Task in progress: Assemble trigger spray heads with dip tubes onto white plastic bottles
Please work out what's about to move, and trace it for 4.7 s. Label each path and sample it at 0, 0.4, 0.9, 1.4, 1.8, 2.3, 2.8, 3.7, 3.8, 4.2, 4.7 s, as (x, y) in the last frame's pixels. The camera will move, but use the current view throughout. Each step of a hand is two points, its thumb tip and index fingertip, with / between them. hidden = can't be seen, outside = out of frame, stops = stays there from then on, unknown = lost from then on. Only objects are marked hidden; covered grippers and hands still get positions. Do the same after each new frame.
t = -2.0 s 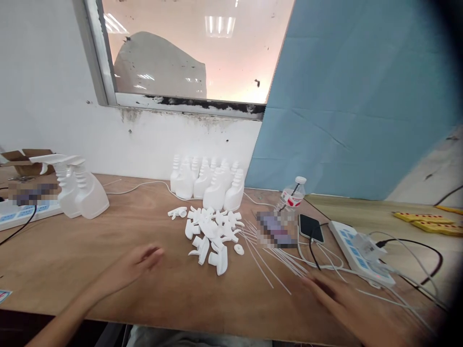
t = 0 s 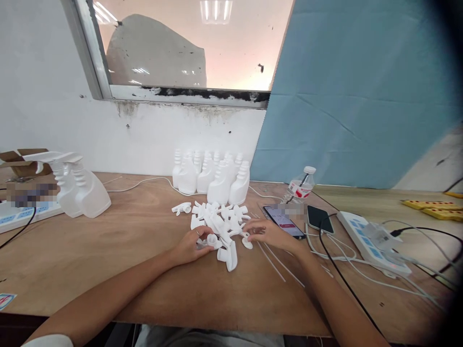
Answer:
thin white dip tube: hidden hidden hidden hidden hidden (275, 246) (274, 213) (265, 209) (258, 214) (254, 219) (257, 211)
left hand: (213, 249)/(213, 235) (215, 251)/(212, 231) (214, 253)/(212, 244) (214, 253)/(210, 247) (212, 252)/(213, 243) (211, 253)/(210, 245) (212, 255)/(208, 245) (214, 255)/(210, 243) (214, 256)/(211, 242) (213, 257)/(213, 242) (213, 255)/(215, 247)
right hand: (245, 238)/(242, 235) (219, 243)/(216, 238) (218, 260)/(213, 245) (225, 246)/(219, 237) (254, 219)/(250, 220) (255, 235)/(260, 240) (268, 208)/(263, 206) (243, 219)/(237, 222) (234, 226)/(228, 229) (228, 232)/(222, 238) (235, 227)/(230, 232)

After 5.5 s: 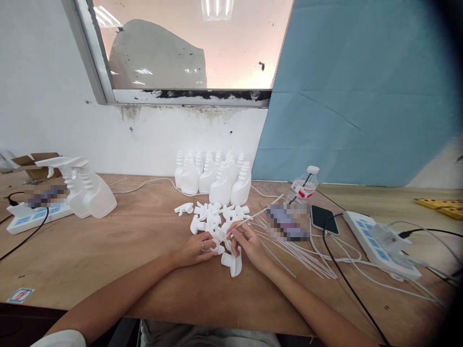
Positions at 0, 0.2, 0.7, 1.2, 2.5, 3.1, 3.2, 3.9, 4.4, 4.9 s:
white trigger spray head: (216, 248) (216, 248) (213, 248) (211, 247) (342, 134) (347, 136) (344, 135) (251, 153) (262, 151) (260, 149)
thin white dip tube: (255, 215) (245, 223) (240, 230) (223, 226) (281, 150) (280, 159) (279, 158) hidden hidden hidden
white plastic bottle: (221, 186) (221, 186) (221, 186) (221, 186) (221, 186) (200, 178) (200, 179) (225, 203) (233, 202) (230, 201)
left hand: (215, 254)/(214, 250) (215, 255)/(213, 252) (216, 258)/(212, 246) (216, 256)/(207, 246) (223, 175)/(216, 164) (205, 178)/(209, 167) (203, 178)/(209, 168) (239, 196)/(240, 174) (247, 193)/(241, 154) (245, 192)/(236, 151)
right hand: (233, 230)/(231, 231) (232, 230)/(232, 230) (227, 237)/(226, 239) (215, 239)/(217, 245) (333, 144)/(335, 145) (343, 148)/(340, 144) (340, 148)/(337, 144) (255, 162)/(251, 158) (263, 159)/(257, 158) (260, 165)/(254, 158)

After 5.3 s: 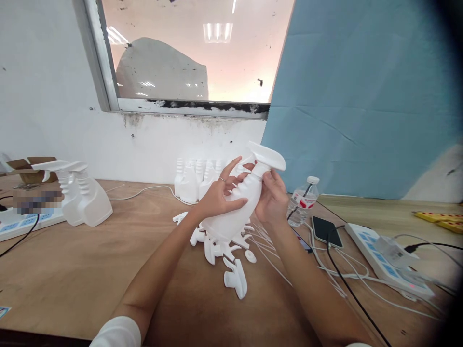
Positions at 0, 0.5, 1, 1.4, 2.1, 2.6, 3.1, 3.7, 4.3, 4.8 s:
white trigger spray head: (266, 158) (269, 160) (269, 162) (258, 164) (211, 203) (209, 205) (210, 205) (207, 207) (209, 207) (131, 187)
white plastic bottle: (234, 210) (235, 212) (235, 212) (235, 218) (209, 251) (208, 253) (209, 254) (205, 259) (207, 260) (204, 262)
left hand: (249, 202)/(238, 158) (249, 202)/(243, 162) (249, 203)/(243, 161) (247, 184)/(236, 160) (209, 202)/(208, 201) (208, 204)/(199, 204) (208, 205)/(198, 204) (205, 206)/(195, 204) (207, 204)/(207, 200) (197, 261)/(198, 220)
right hand: (266, 172)/(260, 166) (260, 175)/(259, 169) (262, 173)/(259, 168) (265, 176)/(251, 174) (206, 215)/(205, 208) (203, 219)/(203, 207) (205, 218)/(203, 206) (206, 217)/(200, 212) (195, 229)/(192, 220) unknown

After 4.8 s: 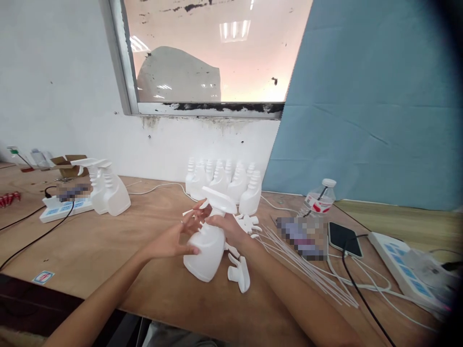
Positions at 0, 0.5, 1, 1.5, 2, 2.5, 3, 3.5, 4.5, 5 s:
white trigger spray head: (148, 182) (116, 173) (110, 168) stops
white plastic bottle: (205, 250) (130, 204) (124, 195) stops
white trigger spray head: (215, 241) (215, 241) (215, 241) (220, 243) (215, 243) (215, 248) (215, 249) (215, 252) (216, 253) (220, 252)
left hand: (201, 250)/(204, 214) (130, 209)/(123, 202) (134, 205)/(121, 193) (224, 253)/(226, 237) (220, 249)/(222, 241) (216, 254)/(223, 243) (220, 257)/(219, 245) (219, 259)/(217, 250) (218, 257)/(214, 255) (220, 260)/(218, 251)

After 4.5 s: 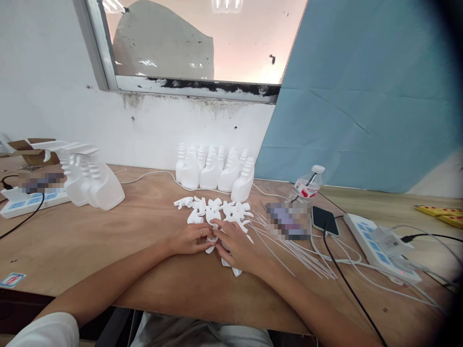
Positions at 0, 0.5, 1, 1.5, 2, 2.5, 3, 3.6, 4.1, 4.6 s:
white trigger spray head: (211, 241) (215, 240) (211, 239) (211, 239) (212, 239) (212, 239) (212, 240) (212, 240) (213, 239) (237, 209)
thin white dip tube: hidden hidden (289, 238) (286, 221) (253, 213) (253, 199) (250, 206) (235, 210) (223, 210) (214, 196)
left hand: (213, 245)/(208, 242) (214, 247)/(213, 238) (213, 246)/(212, 234) (214, 246)/(213, 233) (216, 247)/(219, 236) (216, 247)/(219, 235) (216, 247)/(219, 237) (217, 248)/(222, 236) (217, 246)/(220, 235) (226, 209)/(229, 196)
right hand: (219, 243)/(211, 237) (230, 228)/(223, 225) (288, 233)/(288, 235) (280, 215)/(279, 215) (238, 219)/(233, 218) (228, 228)/(224, 232) (225, 230)/(219, 234) (217, 232)/(219, 238) (217, 233)/(216, 232) (245, 210)/(242, 210)

